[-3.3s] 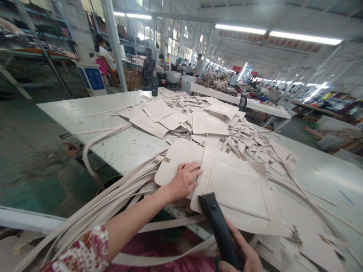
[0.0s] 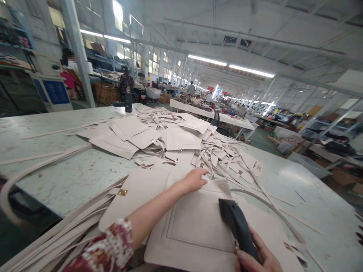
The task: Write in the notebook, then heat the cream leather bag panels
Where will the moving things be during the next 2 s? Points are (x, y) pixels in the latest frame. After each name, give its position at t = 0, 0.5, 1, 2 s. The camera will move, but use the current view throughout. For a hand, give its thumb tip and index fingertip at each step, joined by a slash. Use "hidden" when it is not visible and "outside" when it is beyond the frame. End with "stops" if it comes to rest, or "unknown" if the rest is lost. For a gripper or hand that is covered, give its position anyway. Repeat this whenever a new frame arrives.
black handheld heating tool: hidden (230, 210) (226, 208) (204, 214)
left hand: (204, 182)/(208, 176) (215, 179)/(212, 181) unknown

